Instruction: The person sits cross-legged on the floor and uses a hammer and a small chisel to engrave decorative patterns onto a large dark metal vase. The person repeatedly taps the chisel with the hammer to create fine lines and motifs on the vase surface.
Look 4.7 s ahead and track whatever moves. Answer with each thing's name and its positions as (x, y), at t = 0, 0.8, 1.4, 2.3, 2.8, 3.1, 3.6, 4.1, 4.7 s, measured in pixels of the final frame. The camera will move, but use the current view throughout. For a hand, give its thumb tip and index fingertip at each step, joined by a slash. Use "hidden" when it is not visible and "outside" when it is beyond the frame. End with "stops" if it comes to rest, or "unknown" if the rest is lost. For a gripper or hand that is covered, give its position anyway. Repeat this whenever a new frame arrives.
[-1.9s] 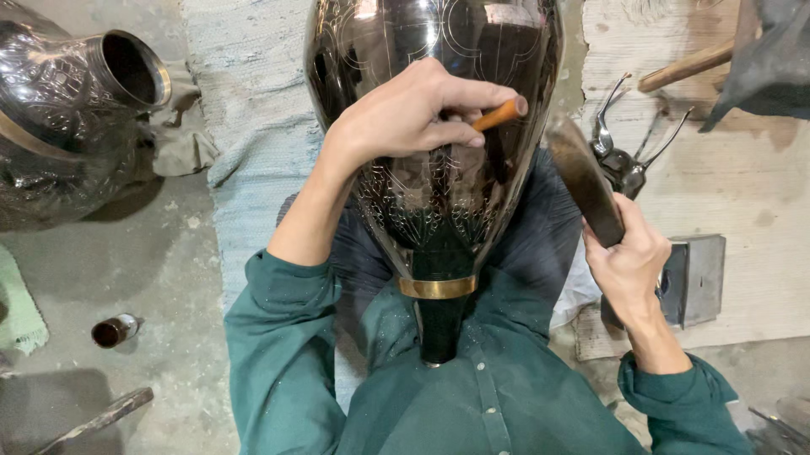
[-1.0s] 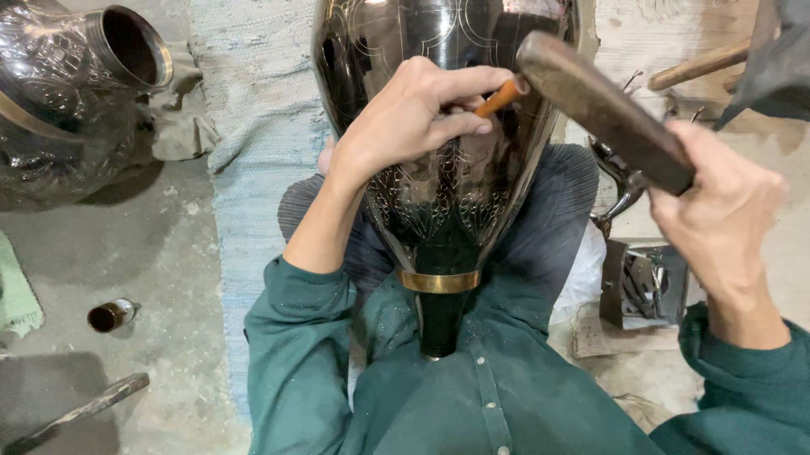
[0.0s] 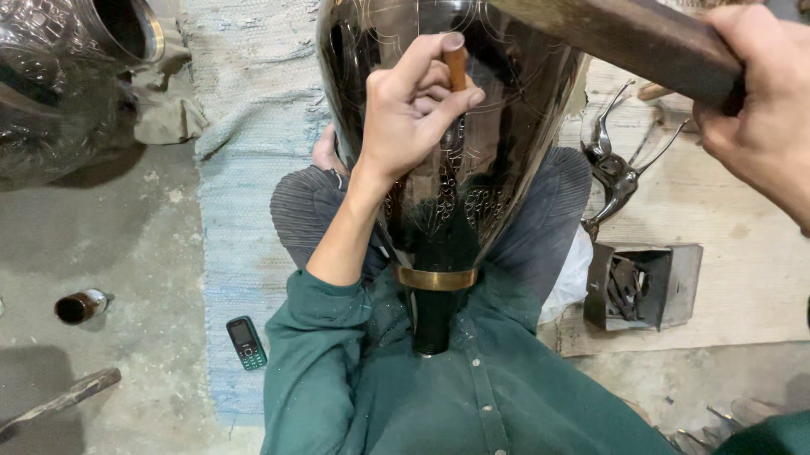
small orange-handled chisel: (457, 70) (483, 70) (519, 103) (482, 93) (511, 107) (515, 119) (386, 73) (474, 47) (491, 49)
dark wooden bar mallet: (620, 38) (622, 76) (639, 120) (635, 70) (648, 127) (644, 148) (640, 118) (640, 50) outside
left hand: (475, 91)/(460, 37) (494, 100)/(495, 41) (504, 132)/(541, 78) (489, 121)/(489, 67) (500, 136)/(524, 83) (498, 146)/(529, 104) (418, 93)/(399, 68) (495, 76)/(472, 11) (506, 70)/(490, 8)
right hand: (694, 85)/(694, 39) (702, 121)/(701, 77) (667, 160)/(694, 144) (708, 126)/(714, 73) (667, 185)/(691, 149) (660, 181)/(681, 157) (641, 191)/(676, 136) (707, 113)/(713, 38) outside

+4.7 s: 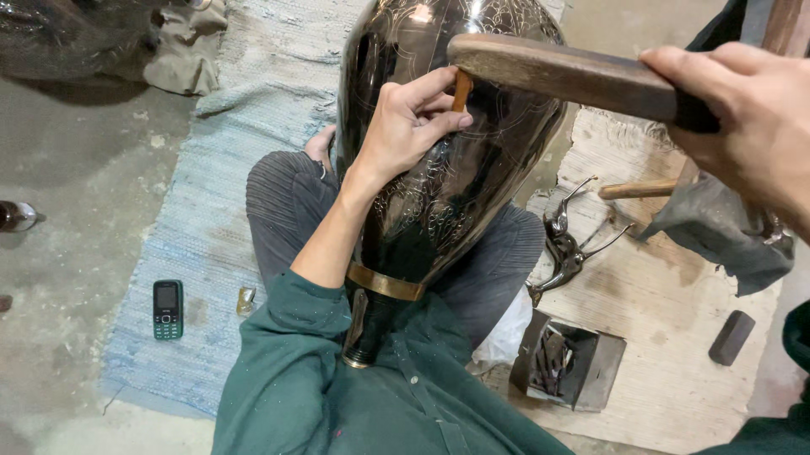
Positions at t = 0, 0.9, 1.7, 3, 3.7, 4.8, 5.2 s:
small orange-handled chisel: (461, 92) (424, 113) (432, 102) (472, 89) (456, 101) (434, 126) (425, 134)
dark wooden bar mallet: (589, 80) (529, 61) (518, 53) (584, 143) (581, 127) (536, 87) (522, 103)
left hand: (468, 114)/(467, 60) (447, 116)/(428, 106) (455, 110)/(435, 100) (474, 117)/(485, 49) (464, 125)/(469, 72) (453, 139)/(432, 103) (443, 137)/(418, 120)
right hand: (658, 110)/(650, 45) (647, 58)/(596, 2) (627, 71)/(593, 1) (639, 197)/(645, 157) (636, 191)/(639, 131) (646, 119)/(623, 59) (622, 119)/(604, 55)

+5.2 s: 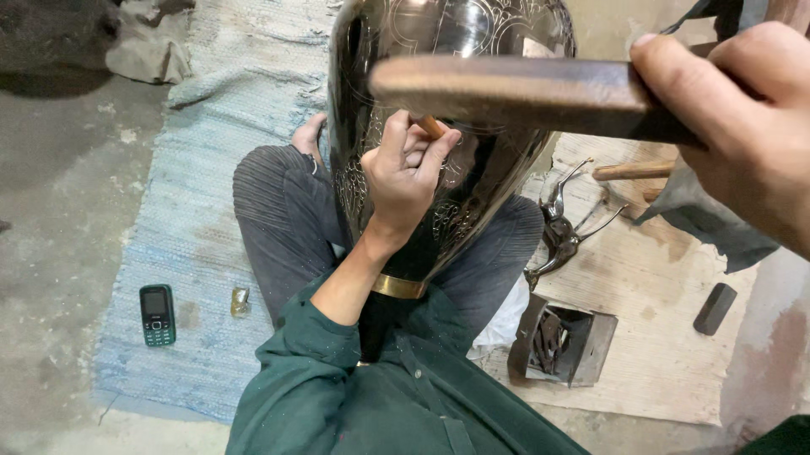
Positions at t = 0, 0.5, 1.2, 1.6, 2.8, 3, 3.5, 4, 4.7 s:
small orange-handled chisel: (432, 126) (423, 124) (462, 104) (512, 114) (528, 130) (487, 94) (485, 99) (453, 113) (482, 119)
dark wooden bar mallet: (544, 96) (567, 96) (605, 94) (621, 142) (592, 181) (594, 174) (637, 102) (605, 113) (625, 111)
left hand: (451, 130)/(425, 111) (450, 127)/(426, 109) (478, 123)/(476, 79) (504, 139)/(530, 91) (505, 152)/(549, 119) (488, 122)/(507, 62) (483, 126)/(500, 74) (468, 132)/(458, 85) (478, 145)/(491, 98)
right hand: (649, 116)/(643, 47) (697, 116)/(658, 68) (688, 132)/(695, 70) (681, 217)/(700, 163) (601, 236)/(631, 211) (600, 226)/(623, 197) (678, 174)/(695, 114) (663, 174)/(674, 114) (677, 185)/(687, 120)

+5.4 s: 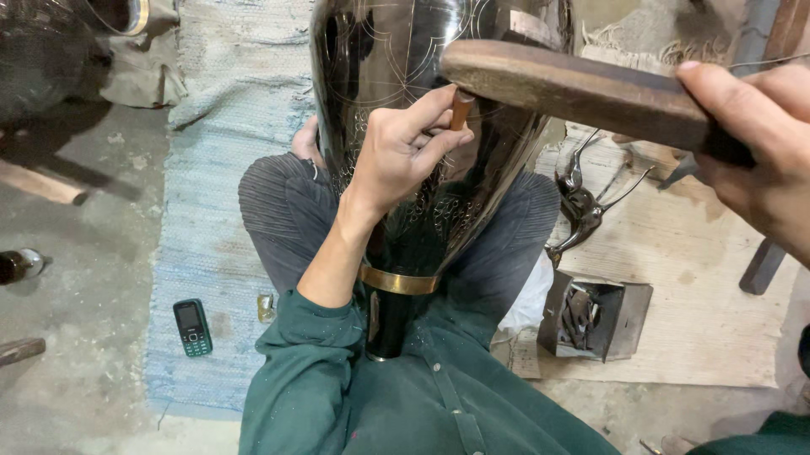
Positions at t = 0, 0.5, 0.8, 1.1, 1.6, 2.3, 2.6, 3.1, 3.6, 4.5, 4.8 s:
small orange-handled chisel: (459, 114) (456, 114) (450, 116) (448, 112) (496, 135) (551, 180) (544, 185) (532, 196) (543, 172) (540, 163) (534, 162)
dark wooden bar mallet: (595, 99) (613, 72) (616, 67) (582, 116) (589, 174) (568, 234) (585, 262) (537, 260) (553, 265) (670, 215) (650, 206)
left hand: (467, 132)/(467, 83) (465, 137)/(460, 91) (462, 135)/(453, 90) (459, 133)/(447, 93) (486, 169)/(505, 118) (523, 188)/(572, 176) (517, 192)/(563, 183) (501, 199)/(550, 198) (519, 181)/(559, 170) (527, 179)/(559, 151) (521, 182)/(547, 155)
right hand: (701, 158)/(694, 80) (687, 140)/(680, 67) (679, 141)/(684, 67) (680, 177)/(667, 103) (552, 226)/(569, 218) (522, 263)/(543, 255) (539, 271)/(568, 264) (520, 283)/(542, 277) (529, 286)/(555, 269) (643, 250)/(661, 210) (644, 255)/(657, 218)

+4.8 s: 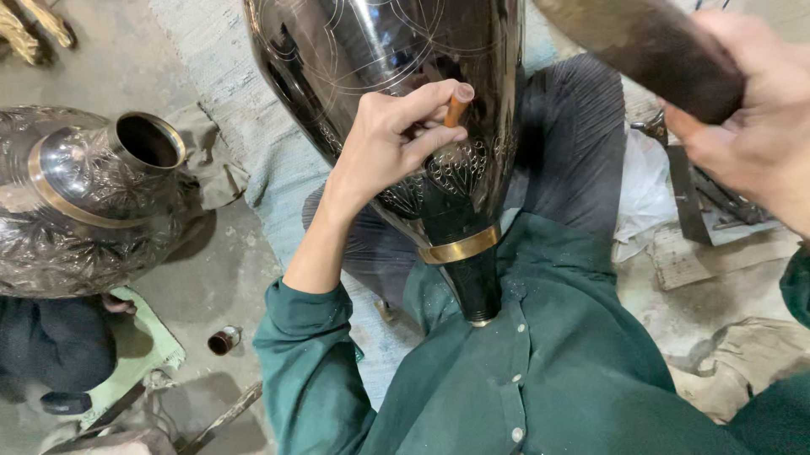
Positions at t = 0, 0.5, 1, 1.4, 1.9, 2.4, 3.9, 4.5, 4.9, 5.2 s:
small orange-handled chisel: (456, 109) (451, 108) (488, 122) (493, 128) (453, 103) (470, 117) (406, 123) (410, 125) (425, 127) (425, 130)
dark wooden bar mallet: (645, 44) (578, 90) (633, 83) (648, 124) (592, 128) (584, 128) (512, 67) (522, 91) (533, 119) (565, 60)
left hand: (460, 134)/(460, 93) (464, 129)/(455, 88) (479, 147)/(502, 105) (482, 154)/(500, 112) (460, 131)/(469, 74) (462, 142)/(486, 98) (422, 131)/(403, 103) (422, 137)/(409, 107) (438, 143)/(427, 95) (436, 145)/(427, 105)
right hand: (684, 107)/(658, 58) (655, 131)/(642, 79) (641, 138)/(650, 95) (607, 175)/(634, 157) (615, 186)/(625, 138) (607, 168)/(615, 134) (634, 70)/(590, 27) (638, 117)/(597, 57) (588, 138)/(578, 102) (617, 115)/(611, 76)

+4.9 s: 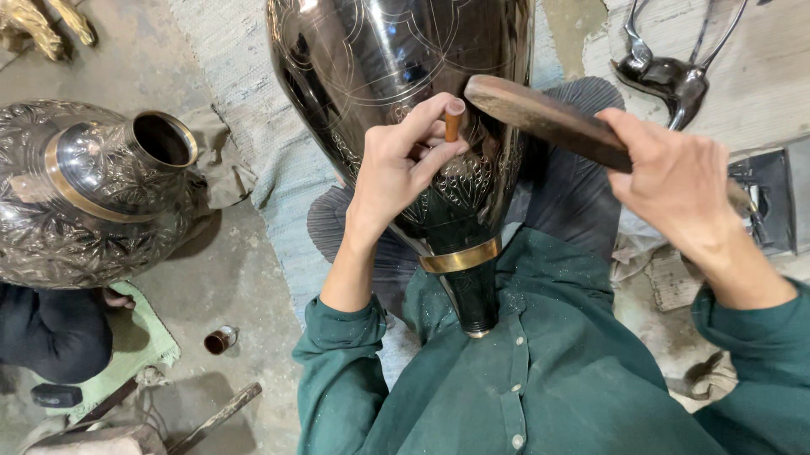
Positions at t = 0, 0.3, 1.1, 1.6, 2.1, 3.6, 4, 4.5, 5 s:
small orange-handled chisel: (452, 125) (452, 128) hidden hidden (497, 133) (446, 129) (442, 120) (490, 125) (517, 166)
dark wooden bar mallet: (557, 124) (597, 66) (470, 154) (513, 161) (560, 183) (540, 71) (593, 101) (676, 101) (592, 194)
left hand: (463, 142)/(456, 94) (461, 144)/(457, 104) (431, 169)/(420, 163) (410, 153)/(396, 150) (486, 159)/(520, 111) (451, 145)/(446, 112) (457, 131)/(446, 90) (488, 152)/(506, 101) (491, 183)/(527, 155)
right hand: (611, 145)/(604, 110) (646, 123)/(644, 84) (584, 117)/(538, 68) (638, 142)/(632, 111) (580, 220)/(592, 181) (632, 117)/(613, 52) (672, 149)/(660, 96) (634, 171)/(663, 131) (599, 219)/(619, 194)

